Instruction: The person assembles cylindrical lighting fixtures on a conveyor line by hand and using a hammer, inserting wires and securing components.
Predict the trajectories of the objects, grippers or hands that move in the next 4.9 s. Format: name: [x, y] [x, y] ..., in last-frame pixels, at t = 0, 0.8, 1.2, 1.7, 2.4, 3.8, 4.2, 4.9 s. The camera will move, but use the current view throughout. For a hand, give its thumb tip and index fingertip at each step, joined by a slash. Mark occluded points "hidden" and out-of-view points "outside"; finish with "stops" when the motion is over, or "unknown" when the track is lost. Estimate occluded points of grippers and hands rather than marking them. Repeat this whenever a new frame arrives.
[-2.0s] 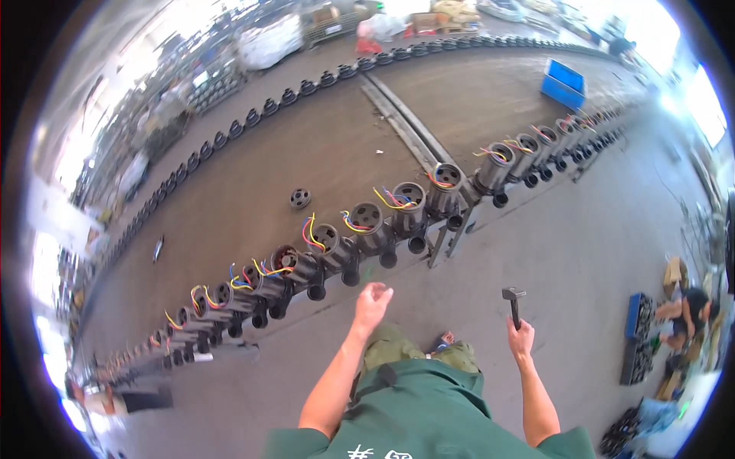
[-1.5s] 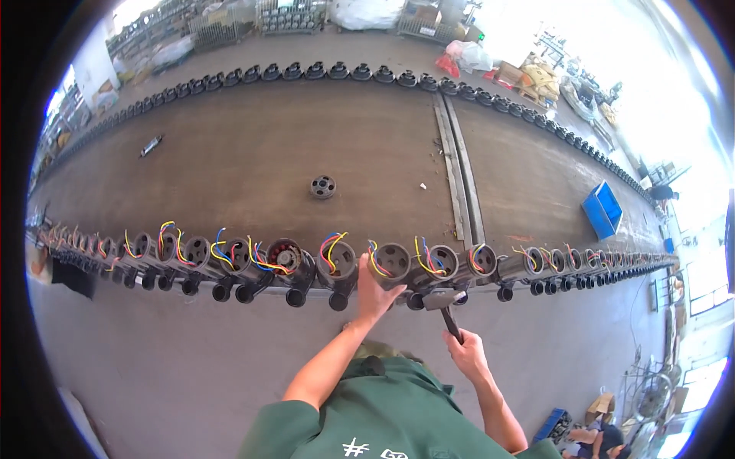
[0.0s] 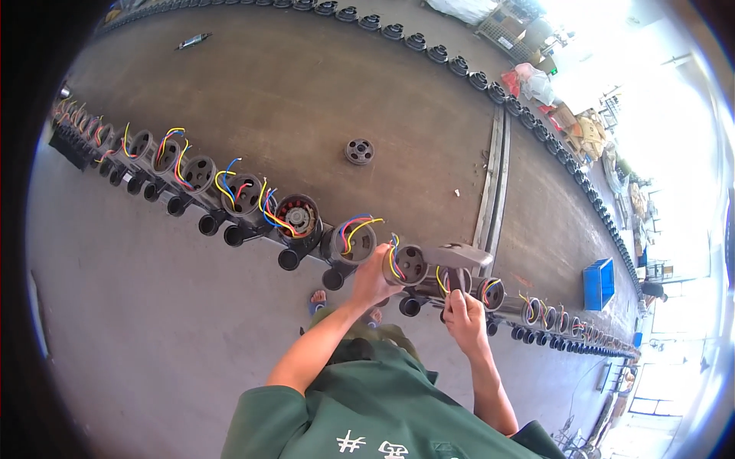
metal hammer with dark handle: [456, 266] [420, 269] [442, 287] [495, 299] [470, 288] [487, 280] [475, 282] [461, 290]
left hand: [404, 282]/[391, 246] [402, 278]/[391, 242] [397, 281]/[381, 261] [445, 298]/[435, 261] [447, 296]/[443, 265] [447, 297]/[440, 265] [445, 296]/[438, 265] [445, 296]/[437, 260]
right hand: [448, 291]/[444, 312] [423, 288]/[425, 299] [445, 306]/[444, 315] [488, 325]/[483, 334] [470, 307]/[470, 319] [482, 306]/[480, 324] [476, 305]/[476, 323] [459, 309]/[458, 321]

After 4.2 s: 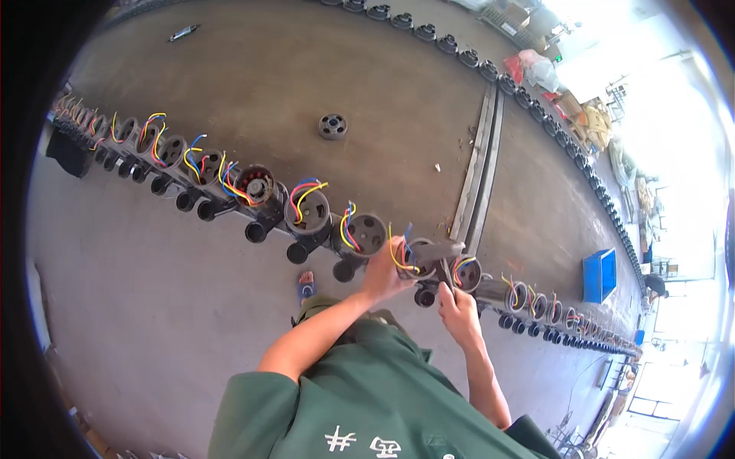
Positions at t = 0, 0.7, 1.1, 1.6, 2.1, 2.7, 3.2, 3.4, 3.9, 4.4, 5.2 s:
metal hammer with dark handle: [442, 262] [429, 270] [450, 277] [471, 291] [473, 290] [460, 286] [490, 326] [486, 330] [494, 337] [532, 314] [524, 296]
round gray perforated end cap: [466, 273] [466, 273] [466, 273] [466, 273] [466, 273] [466, 273] [448, 230] [441, 213] [423, 174] [427, 153] [427, 153]
left hand: [414, 277]/[405, 242] [414, 277]/[404, 237] [408, 279]/[393, 238] [409, 293]/[391, 266] [448, 290]/[449, 258] [446, 292]/[448, 258] [452, 298]/[471, 257] [451, 292]/[479, 257] [472, 213]/[497, 179] [489, 323]/[489, 289] [503, 309]/[497, 283]
right hand: [443, 286]/[444, 307] [426, 290]/[427, 304] [446, 303]/[439, 320] [465, 308]/[462, 323] [468, 307]/[463, 322] [453, 305]/[450, 322] [480, 342]/[467, 357] [479, 346]/[465, 362] [485, 351]/[473, 365] [525, 333]/[518, 346] [526, 318]/[523, 329]

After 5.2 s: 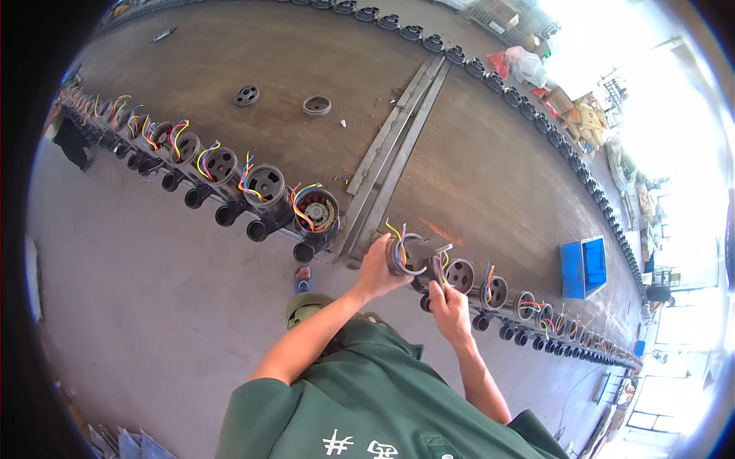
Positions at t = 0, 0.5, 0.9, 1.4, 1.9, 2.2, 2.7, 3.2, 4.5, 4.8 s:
metal hammer with dark handle: [432, 257] [432, 267] [449, 265] [422, 266] [430, 270] [450, 266] [427, 271] [429, 272] [431, 280] [466, 310]
left hand: [410, 276]/[397, 239] [409, 281]/[411, 230] [403, 274]/[410, 255] [392, 290]/[398, 284] [400, 287]/[397, 281] [401, 288]/[398, 283] [399, 292]/[399, 286] [399, 292]/[400, 285] [386, 262]/[376, 237] [400, 298]/[383, 276]
right hand: [434, 286]/[435, 304] [430, 294]/[425, 314] [444, 294]/[436, 312] [424, 293]/[423, 312] [431, 291]/[428, 311] [438, 287]/[433, 308] [428, 291]/[424, 311] [425, 289]/[420, 311] [433, 310]/[433, 317] [460, 330]/[466, 334]

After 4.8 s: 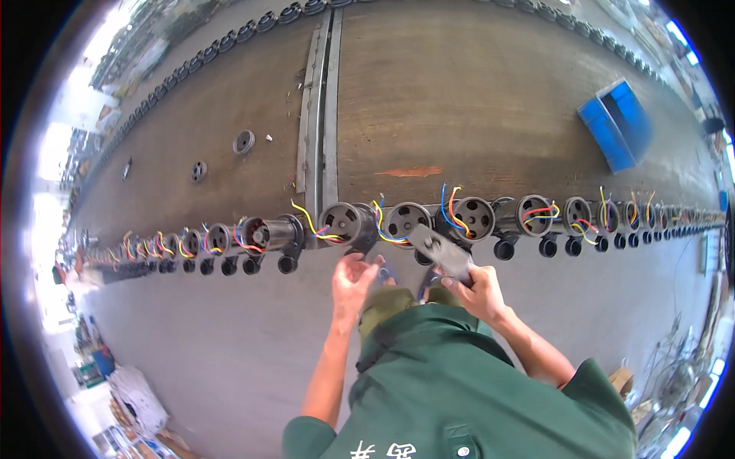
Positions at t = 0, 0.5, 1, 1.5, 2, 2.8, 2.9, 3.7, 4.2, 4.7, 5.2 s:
metal hammer with dark handle: [443, 255] [433, 228] [432, 220] [437, 214] [433, 216] [430, 227] [427, 221] [516, 212] [531, 206] [550, 217] [615, 217]
left hand: [374, 268]/[355, 253] [430, 240]/[408, 210] [432, 239]/[398, 205] [429, 240]/[394, 208] [429, 243]/[396, 208] [425, 239]/[404, 212] [425, 239]/[405, 213] [480, 235]/[449, 202] [485, 241]/[456, 201] [480, 243]/[458, 224] [544, 236]/[533, 225]
right hand: [442, 282]/[457, 282] [439, 255]/[455, 263] [443, 247]/[453, 267] [449, 244]/[461, 266] [443, 246]/[458, 264] [433, 252]/[446, 262] [434, 251]/[446, 263] [511, 246]/[509, 265] [521, 235]/[513, 259] [551, 245]/[532, 267] [602, 241]/[595, 262]

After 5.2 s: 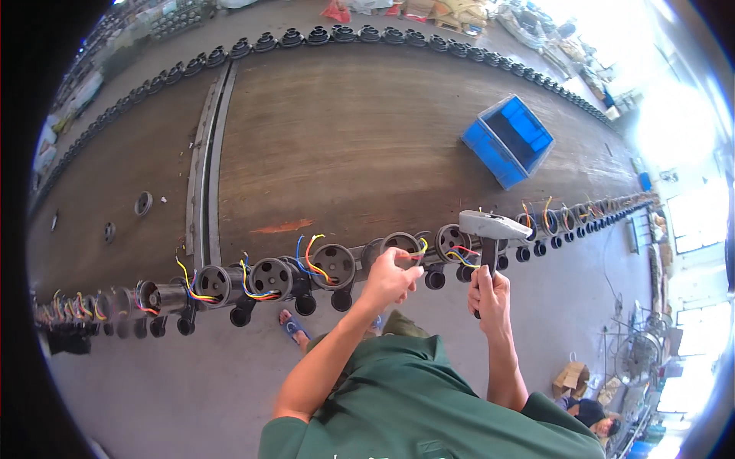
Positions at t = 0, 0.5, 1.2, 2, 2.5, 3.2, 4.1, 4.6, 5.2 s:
metal hammer with dark handle: [491, 238] [408, 254] [443, 237] [426, 250] [427, 246] [421, 260] [472, 244] [470, 246] [462, 237]
left hand: [417, 273]/[406, 263] [400, 284]/[393, 288] [401, 287]/[399, 285] [402, 289]/[400, 288] [412, 284]/[402, 289] [402, 285]/[393, 289] [465, 290]/[453, 280] [463, 288]/[456, 277] [459, 284]/[454, 277]
right hand: [480, 265]/[477, 288] [419, 274]/[429, 284] [448, 265]/[451, 290] [437, 273]/[446, 296] [442, 265]/[448, 288] [426, 282]/[434, 297] [482, 268]/[486, 278] [479, 266]/[481, 276] [476, 260]/[480, 278]

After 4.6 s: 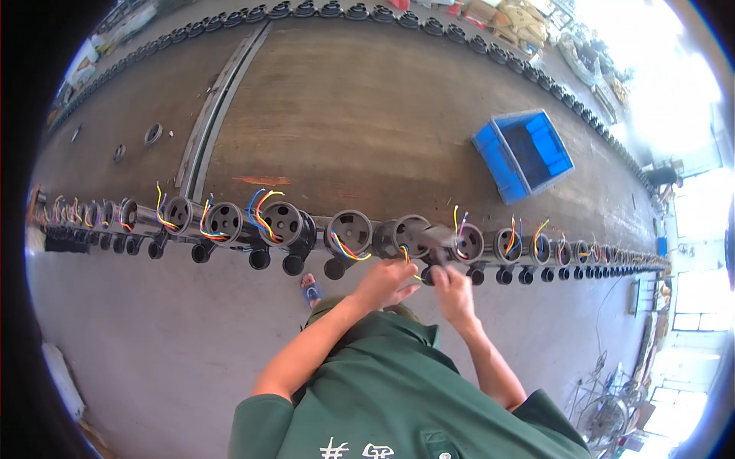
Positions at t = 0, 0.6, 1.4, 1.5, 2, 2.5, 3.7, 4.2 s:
metal hammer with dark handle: [434, 246] [428, 233] [415, 238] [436, 240] [475, 238] [491, 242] [466, 249] [544, 251]
left hand: [417, 288]/[411, 274] [414, 283]/[409, 273] [404, 282]/[405, 262] [408, 282]/[410, 256] [450, 270]/[425, 240] [459, 255]/[445, 230] [452, 258]/[434, 227] [505, 260]/[492, 245]
right hand: [438, 269]/[439, 282] [436, 262]/[438, 284] [425, 268]/[421, 279] [449, 274]/[442, 284] [480, 268]/[478, 284] [495, 268]/[491, 291] [470, 270]/[474, 287] [537, 278]/[535, 287]

